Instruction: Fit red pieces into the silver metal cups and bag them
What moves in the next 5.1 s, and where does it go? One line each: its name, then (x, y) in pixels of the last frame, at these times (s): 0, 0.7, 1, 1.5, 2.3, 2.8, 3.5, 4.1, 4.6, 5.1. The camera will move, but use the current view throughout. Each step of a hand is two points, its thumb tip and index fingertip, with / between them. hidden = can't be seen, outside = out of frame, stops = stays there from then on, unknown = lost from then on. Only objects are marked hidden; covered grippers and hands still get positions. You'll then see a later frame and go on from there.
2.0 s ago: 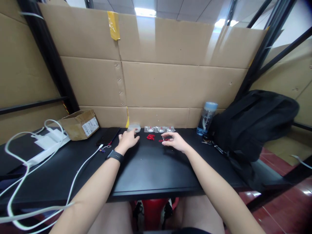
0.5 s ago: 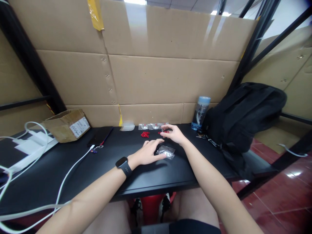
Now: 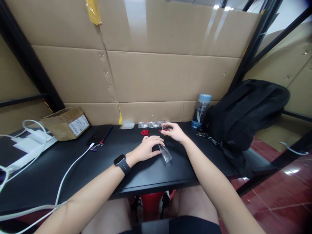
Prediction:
clear plastic bag: (165, 153) (165, 155) (166, 148) (160, 143) (159, 141) (158, 141) (160, 144) (157, 144) (156, 138) (154, 139)
silver metal cups with red inserts: (163, 128) (164, 128) (166, 128) (168, 136) (169, 142) (165, 144) (161, 140) (158, 142) (157, 138) (155, 139)
left hand: (161, 152)/(165, 145) (165, 156)/(168, 155) (154, 152)/(168, 151) (163, 156)/(167, 151) (160, 160)/(167, 154) (163, 162)/(168, 153) (162, 163)/(167, 154) (152, 145)/(157, 141) (153, 140)/(152, 141) (152, 137)/(146, 138)
right hand: (161, 132)/(161, 126) (161, 131)/(161, 126) (162, 131)/(162, 125) (165, 144)/(164, 137) (168, 153)/(169, 148) (168, 150)/(164, 144) (163, 141)/(159, 136) (166, 147)/(162, 143) (162, 141)/(162, 141) (158, 141)/(157, 138)

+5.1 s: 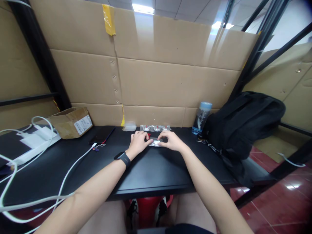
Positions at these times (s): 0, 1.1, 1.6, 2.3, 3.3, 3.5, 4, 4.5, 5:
clear plastic bag: (156, 142) (155, 147) (156, 146) (171, 146) (174, 128) (173, 128) hidden hidden hidden
silver metal cups with red inserts: (156, 142) (155, 147) (156, 146) (173, 146) (174, 128) hidden hidden hidden hidden
left hand: (153, 140)/(148, 141) (151, 145)/(151, 140) (151, 145)/(152, 140) (150, 143)/(151, 139) (151, 144)/(152, 142) (146, 140)/(147, 137) (147, 139)/(149, 135) (147, 137)/(150, 136) (149, 134)/(149, 135)
right hand: (159, 145)/(159, 142) (157, 151)/(156, 144) (157, 152)/(156, 145) (177, 152)/(174, 145) (178, 133)/(173, 129) (172, 132)/(171, 131) (169, 137)/(169, 132) (169, 134)/(170, 127) (166, 134)/(167, 127)

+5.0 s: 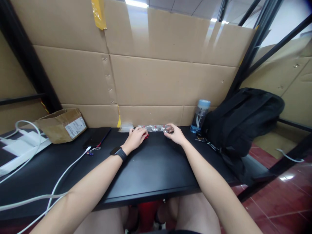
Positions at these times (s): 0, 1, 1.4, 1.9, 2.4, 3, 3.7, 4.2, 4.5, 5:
silver metal cup: (168, 129) (150, 133) (152, 133) (152, 139) (157, 145) stops
silver metal cup: hidden hidden hidden hidden (168, 133) (170, 135) (167, 130) (158, 133) stops
small red piece: (147, 135) (149, 134) (151, 133) (154, 138) (158, 144) stops
small red piece: hidden hidden hidden hidden hidden (146, 136) (148, 133) (154, 133) stops
left hand: (146, 135)/(147, 136) (149, 135)/(150, 135) (150, 134)/(151, 135) (154, 143)/(155, 135) (144, 139)/(145, 138) (145, 137)/(145, 137) (148, 134)/(149, 132) (152, 134)/(153, 133) stops
right hand: (165, 134)/(166, 127) (150, 140)/(152, 130) (152, 134)/(152, 135) (155, 136)/(156, 138) (165, 136)/(165, 134) (169, 138)/(169, 134) (163, 135)/(165, 129) (156, 140)/(157, 128) stops

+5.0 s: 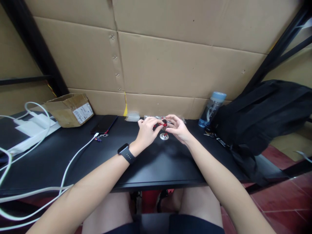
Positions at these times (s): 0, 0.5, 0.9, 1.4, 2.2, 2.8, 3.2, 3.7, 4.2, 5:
right hand: (166, 131)/(167, 118) (166, 131)/(167, 119) (166, 131)/(167, 118) (166, 129)/(169, 118) (165, 130)/(168, 119) (165, 130)/(168, 119) (163, 132)/(167, 120) (163, 134)/(165, 121) (163, 132)/(167, 120) (162, 131)/(164, 126)

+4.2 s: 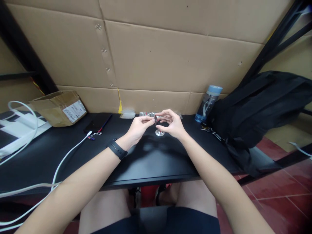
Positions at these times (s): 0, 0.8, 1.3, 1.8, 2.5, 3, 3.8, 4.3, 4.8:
silver metal cup: (156, 120) (156, 120) (156, 119) (156, 119) (157, 118) (157, 121) (157, 121) (156, 126) (153, 127)
small red piece: (156, 120) hidden hidden hidden (157, 119) (157, 122) (156, 122) (156, 126) (152, 127)
left hand: (158, 121)/(157, 120) (153, 123)/(153, 118) (155, 122)/(152, 117) (154, 122)/(153, 117) (160, 122)/(158, 117) (157, 120)/(159, 121) (157, 120)/(159, 119) (158, 128)/(157, 127) (150, 127)/(151, 127)
right hand: (157, 128)/(161, 116) (156, 127)/(158, 122) (157, 122)/(157, 121) (156, 121)/(157, 123) (160, 120)/(160, 121) (159, 121)/(159, 122) (159, 118)/(159, 122) (157, 123)/(157, 125) (160, 132)/(159, 133)

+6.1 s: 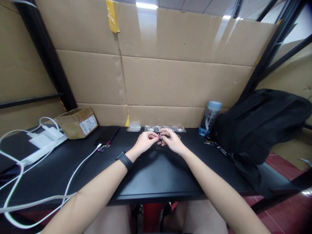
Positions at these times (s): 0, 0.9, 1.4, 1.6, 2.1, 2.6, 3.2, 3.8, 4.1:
silver metal cup: (161, 138) (164, 135) (168, 132) (172, 130) (174, 140) (175, 143) (170, 145) (168, 142) (166, 144)
silver metal cup: (159, 137) (163, 135) (166, 132) (170, 130) (173, 140) (174, 143) (169, 144) (167, 142) (165, 144)
small red piece: hidden (167, 136) (170, 133) (173, 130) hidden hidden hidden hidden hidden
small red piece: (159, 137) (161, 136) (164, 133) (167, 131) (173, 140) (174, 144) (170, 143) hidden hidden
clear plastic bag: hidden hidden (138, 122) (155, 133) (165, 144) (165, 141) (165, 141) (166, 145) (165, 146)
left hand: (159, 138)/(158, 138) (131, 135)/(133, 132) (133, 127)/(135, 125) (151, 140)/(152, 141) (165, 157)/(169, 152) (165, 158)/(171, 152) (165, 158)/(171, 153) (160, 155)/(168, 156) (159, 149)/(162, 146)
right hand: (160, 136)/(159, 132) (162, 139)/(162, 132) (165, 136)/(165, 129) (168, 133)/(168, 127) (171, 148)/(171, 142) (171, 152)/(174, 148) (171, 150)/(171, 146) (167, 143)/(167, 138) (171, 142)/(170, 141)

